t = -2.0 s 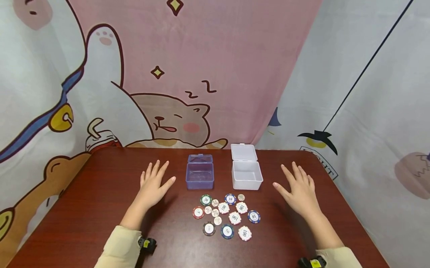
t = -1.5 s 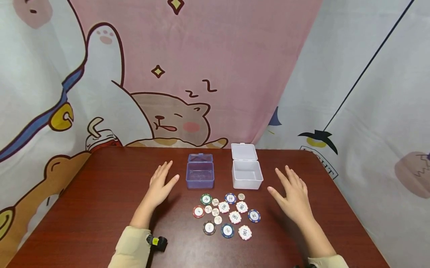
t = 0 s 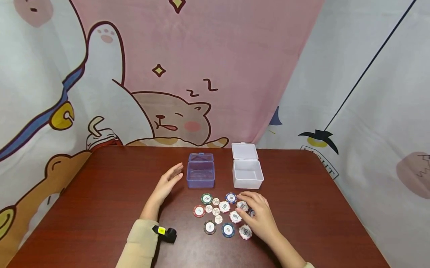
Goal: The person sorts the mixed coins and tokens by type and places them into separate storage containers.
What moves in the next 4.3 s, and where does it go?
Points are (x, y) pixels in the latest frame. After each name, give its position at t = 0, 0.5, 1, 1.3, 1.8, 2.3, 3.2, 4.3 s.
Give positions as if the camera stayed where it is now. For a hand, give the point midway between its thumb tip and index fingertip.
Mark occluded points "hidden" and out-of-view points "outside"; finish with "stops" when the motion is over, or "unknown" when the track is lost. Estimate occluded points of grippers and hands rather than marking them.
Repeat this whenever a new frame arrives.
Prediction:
silver coin: (218, 219) (218, 219) (218, 219) (218, 219) (218, 219) (219, 218) (220, 217) (221, 208)
right hand: (241, 204) (231, 214) (226, 218) (225, 219) (224, 221) (223, 220) (224, 220) (230, 210)

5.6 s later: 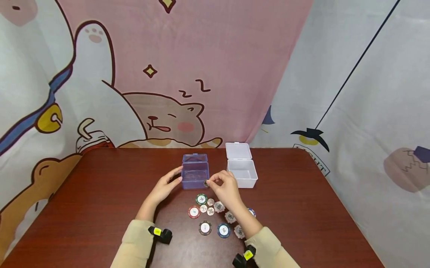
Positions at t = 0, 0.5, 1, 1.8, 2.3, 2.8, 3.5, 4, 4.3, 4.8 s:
silver coin: (206, 183) (201, 175) (201, 170) (202, 169) (201, 180) stops
right hand: (213, 183) (208, 175) (208, 169) (209, 168) (209, 168) (208, 173) (211, 189) (214, 196) (214, 199) (214, 201)

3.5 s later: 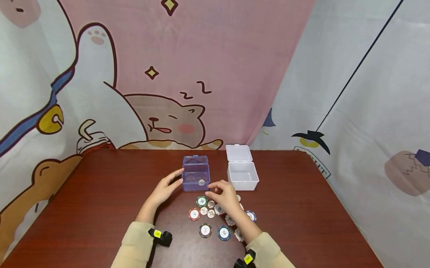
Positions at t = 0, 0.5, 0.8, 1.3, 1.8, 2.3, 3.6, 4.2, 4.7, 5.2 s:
silver coin: (211, 204) (211, 204) (211, 204) (210, 203) (211, 203) (212, 204) (210, 199) (206, 186) (203, 179) (201, 172)
right hand: (211, 191) (215, 198) (214, 201) (214, 203) (215, 205) (216, 205) (217, 197) (213, 186) (210, 177) (208, 171)

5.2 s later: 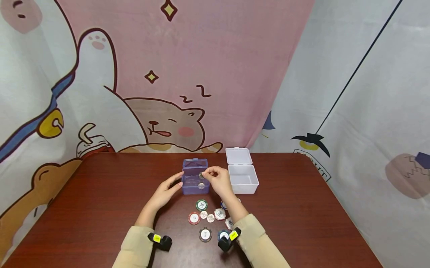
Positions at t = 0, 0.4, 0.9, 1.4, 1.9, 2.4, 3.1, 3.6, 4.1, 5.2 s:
silver coin: (201, 176) (201, 174) (201, 174) (203, 188) stops
right hand: (208, 174) (208, 173) (208, 173) (207, 173) (206, 174) (207, 184) (209, 197) (212, 205) (213, 214) (214, 220)

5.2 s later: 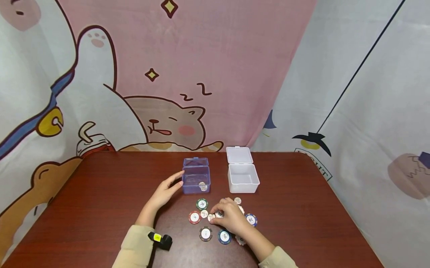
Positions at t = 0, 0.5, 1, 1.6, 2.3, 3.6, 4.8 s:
silver coin: (211, 217) (212, 218) (211, 217) (209, 210) (205, 198) (203, 177) (202, 172)
right hand: (214, 219) (215, 219) (217, 215) (216, 208) (214, 197) (210, 176) (209, 171)

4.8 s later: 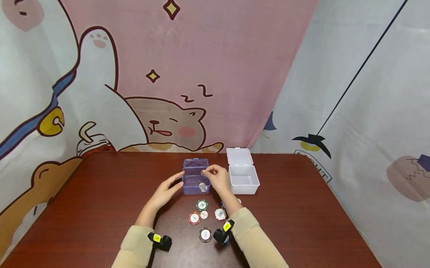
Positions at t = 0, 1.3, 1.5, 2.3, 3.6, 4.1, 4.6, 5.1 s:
silver coin: (202, 173) (199, 183) stops
right hand: (209, 172) (203, 186) (203, 189) (206, 204) (206, 217) (207, 217) stops

